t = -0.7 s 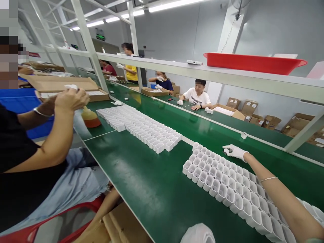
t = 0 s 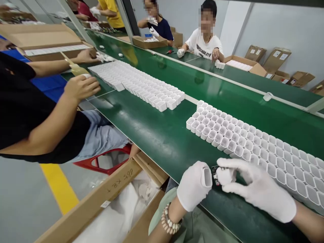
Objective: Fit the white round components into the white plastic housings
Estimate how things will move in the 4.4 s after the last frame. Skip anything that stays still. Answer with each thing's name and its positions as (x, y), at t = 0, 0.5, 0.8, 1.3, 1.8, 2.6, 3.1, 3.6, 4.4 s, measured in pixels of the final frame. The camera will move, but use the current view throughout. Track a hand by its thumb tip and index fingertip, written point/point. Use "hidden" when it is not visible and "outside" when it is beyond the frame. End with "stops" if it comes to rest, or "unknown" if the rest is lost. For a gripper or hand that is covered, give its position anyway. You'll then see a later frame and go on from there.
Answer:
white round component: (224, 176) (218, 180) (216, 181) (216, 181) (212, 178) (209, 181) (207, 183) (208, 185) hidden
white plastic housing: (207, 178) (208, 180) (208, 181) (209, 182) (207, 181) (205, 178) (205, 183) (206, 185) (208, 185)
left hand: (208, 177)/(207, 174) (208, 179)/(206, 178) (207, 178)/(206, 178) (207, 180)/(206, 179) (207, 176)/(204, 180) (205, 175)/(204, 176) (209, 179)/(205, 177) (209, 184)/(209, 182) (208, 183)/(207, 185)
right hand: (223, 183)/(216, 162) (218, 188)/(210, 171) (218, 188)/(209, 172) (219, 189)/(211, 174) (211, 191)/(208, 168) (205, 199)/(203, 175) (209, 195)/(203, 173) (212, 193)/(206, 170) (211, 188)/(206, 169)

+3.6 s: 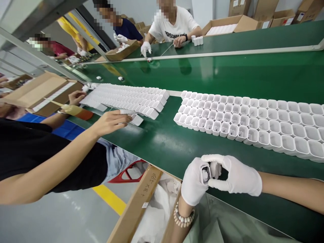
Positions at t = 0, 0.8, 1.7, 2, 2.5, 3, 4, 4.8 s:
white plastic housing: (205, 174) (208, 173) (208, 172) (206, 171) (212, 161) (209, 163) (209, 162) (245, 77)
left hand: (209, 172)/(208, 170) (210, 171)/(208, 173) (211, 170)/(207, 172) (215, 174)/(208, 167) (211, 172)/(204, 151) (207, 161)/(206, 154) (201, 156)/(205, 151) (202, 160)/(206, 153)
right hand: (211, 181)/(201, 160) (209, 177)/(202, 159) (207, 178)/(201, 158) (208, 190)/(201, 157) (213, 151)/(212, 166) (211, 154)/(211, 170) (210, 148)/(208, 164) (242, 79)/(245, 68)

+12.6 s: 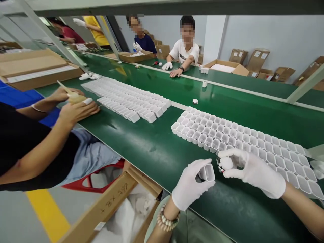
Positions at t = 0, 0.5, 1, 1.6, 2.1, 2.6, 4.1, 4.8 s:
white round component: (226, 163) (218, 172) (215, 170) (215, 170) (214, 170) (207, 169) hidden hidden
white plastic housing: (207, 173) (206, 174) (205, 172) (205, 172) (205, 173) (203, 172) (266, 115) (280, 123)
white round component: (195, 101) (195, 101) (195, 101) (195, 101) (195, 101) (195, 101) (195, 101) (263, 119)
white plastic housing: hidden hidden hidden hidden hidden (175, 127) (174, 127) (159, 134)
left hand: (209, 183)/(210, 161) (211, 179)/(209, 166) (209, 177)/(208, 166) (208, 178)/(209, 166) (211, 178)/(208, 167) (207, 178)/(207, 164) (171, 135)/(176, 127) (167, 138)/(164, 140)
right hand: (223, 174)/(218, 160) (219, 182)/(212, 167) (217, 179)/(212, 170) (215, 178)/(213, 176) (218, 180)/(209, 167) (211, 183)/(204, 157) (261, 116)/(263, 114) (256, 120)/(257, 119)

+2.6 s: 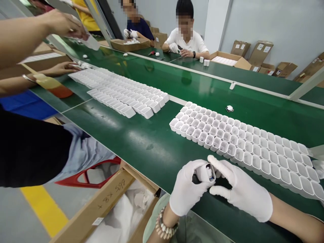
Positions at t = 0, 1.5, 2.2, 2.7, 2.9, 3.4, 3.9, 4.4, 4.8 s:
white plastic housing: (205, 173) (272, 113) (288, 122) (309, 133) (309, 133) (309, 133) hidden hidden hidden
white round component: (229, 108) (229, 108) (272, 118) (274, 112) (226, 159) (207, 177) (206, 176) (203, 176) (210, 173)
white plastic housing: (174, 124) (173, 123) (156, 132) (196, 172) (196, 176) (195, 176) (194, 175) (195, 176) (205, 174)
left hand: (209, 179)/(208, 165) (170, 132)/(175, 124) (165, 137)/(162, 138) (196, 180)/(198, 162) (200, 183)/(199, 165) (203, 180)/(201, 166) (199, 178)/(201, 166) (195, 181)/(201, 168) (200, 180)/(203, 163)
right hand: (213, 185)/(206, 158) (266, 113)/(268, 111) (261, 118)/(261, 116) (253, 122)/(254, 115) (232, 158)/(228, 143) (213, 183)/(206, 167) (211, 183)/(205, 172) (204, 184)/(200, 170) (207, 177)/(204, 173)

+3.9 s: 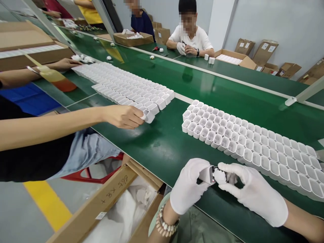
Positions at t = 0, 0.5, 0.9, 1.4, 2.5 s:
white plastic housing: (207, 175) (207, 175) (218, 174) (220, 186) (266, 110)
left hand: (208, 177)/(211, 166) (203, 180)/(210, 167) (208, 179)/(212, 163) (204, 187)/(214, 173) (197, 185)/(198, 180)
right hand: (222, 183)/(215, 171) (214, 183)/(210, 169) (217, 176)/(213, 172) (218, 194)/(213, 193) (262, 113)/(258, 106)

